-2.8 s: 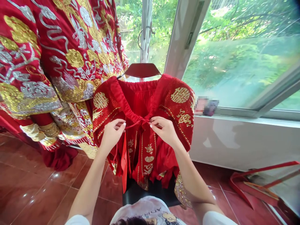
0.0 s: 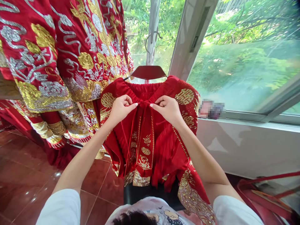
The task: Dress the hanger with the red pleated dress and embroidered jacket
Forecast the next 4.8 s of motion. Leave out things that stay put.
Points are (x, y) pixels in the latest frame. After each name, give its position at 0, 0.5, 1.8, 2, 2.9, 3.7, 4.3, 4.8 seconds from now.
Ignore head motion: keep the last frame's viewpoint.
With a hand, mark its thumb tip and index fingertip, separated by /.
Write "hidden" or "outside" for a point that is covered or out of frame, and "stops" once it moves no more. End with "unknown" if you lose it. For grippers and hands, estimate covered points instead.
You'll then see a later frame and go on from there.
left hand: (137, 104)/(131, 105) (132, 100)/(122, 100) (142, 103)/(143, 104) (142, 103)/(142, 105) (141, 106)/(142, 106) (138, 99)/(135, 96) (135, 103)/(131, 99) (138, 99)/(136, 96)
right hand: (153, 105)/(156, 106) (156, 100)/(160, 105) (144, 100)/(139, 91) (144, 100)/(140, 88) (144, 101)/(146, 83) (153, 99)/(157, 80) (159, 100)/(154, 95) (163, 103)/(158, 99)

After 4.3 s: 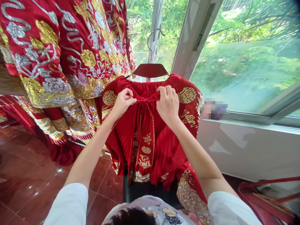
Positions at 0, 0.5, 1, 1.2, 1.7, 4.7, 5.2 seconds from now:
red pleated dress: (149, 130) (150, 130) (149, 131) (150, 130) (148, 130) (143, 123) (143, 123)
red jacket with gold embroidery: (192, 194) (192, 194) (192, 194) (192, 194) (192, 194) (265, 121) (233, 131)
right hand: (160, 98)/(155, 94) (164, 102)/(159, 97) (168, 103)/(161, 98) (168, 102)/(162, 97) (177, 80)/(176, 75) unknown

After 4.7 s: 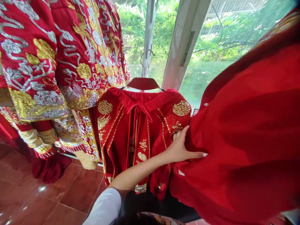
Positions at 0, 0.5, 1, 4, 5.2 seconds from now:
red jacket with gold embroidery: (244, 137) (225, 149) (137, 156) (42, 198) (84, 172)
left hand: (210, 160)/(190, 125) (180, 148)/(173, 144) (106, 135)/(111, 140) outside (75, 147)/(77, 142)

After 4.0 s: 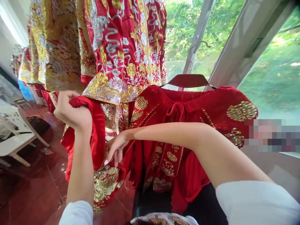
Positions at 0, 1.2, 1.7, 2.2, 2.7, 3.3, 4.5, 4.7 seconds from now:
red pleated dress: (180, 150) (180, 150) (180, 150) (180, 150) (180, 150) (180, 150) (190, 135) (190, 135)
red jacket with gold embroidery: (96, 156) (122, 149) (122, 133) (155, 119) (154, 127) (155, 140) (149, 132) (149, 133)
dark red wooden hanger: (188, 81) (188, 81) (188, 81) (191, 74) (188, 80) (188, 79) (194, 75) (193, 75)
left hand: (75, 99)/(79, 96) (118, 128)/(120, 125) (123, 121)/(119, 114) (163, 132)/(165, 118) (168, 125)/(168, 115) (174, 89)/(166, 80) (173, 85)/(172, 85) (171, 85)/(171, 84)

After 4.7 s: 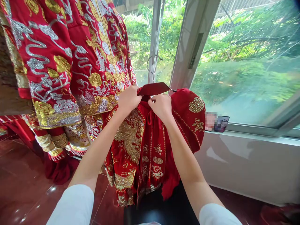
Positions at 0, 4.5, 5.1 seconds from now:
red pleated dress: (163, 142) (153, 168) (153, 168)
red jacket with gold embroidery: (126, 147) (128, 139) (132, 141)
left hand: (139, 96)/(140, 94) (167, 84)/(173, 82) (172, 80)/(178, 78)
right hand: (150, 99)/(150, 105) (208, 98)/(207, 89) unknown

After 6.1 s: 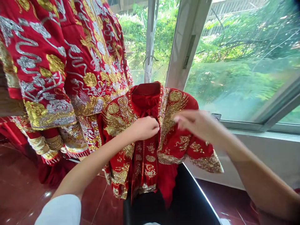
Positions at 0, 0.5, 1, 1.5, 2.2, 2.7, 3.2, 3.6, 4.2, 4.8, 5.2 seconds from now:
red jacket with gold embroidery: (157, 131) (153, 132) (152, 133) (151, 136) (152, 131) (150, 128) (151, 131) (148, 127) (150, 125) (147, 120) (149, 121)
left hand: (158, 125)/(158, 128) (129, 85)/(126, 91) (134, 88)/(125, 95) (135, 85)/(125, 93) (130, 97)/(122, 92) (135, 140)/(133, 139) (151, 144)/(152, 147) (139, 144)/(138, 145) (146, 147)/(147, 147) (127, 167)/(129, 173) (133, 175)/(131, 176)
right hand: (176, 107)/(174, 106) (165, 88)/(166, 93) (168, 88)/(169, 94) (174, 95)/(172, 102) (166, 100)/(171, 93) (156, 139)/(158, 126) unknown

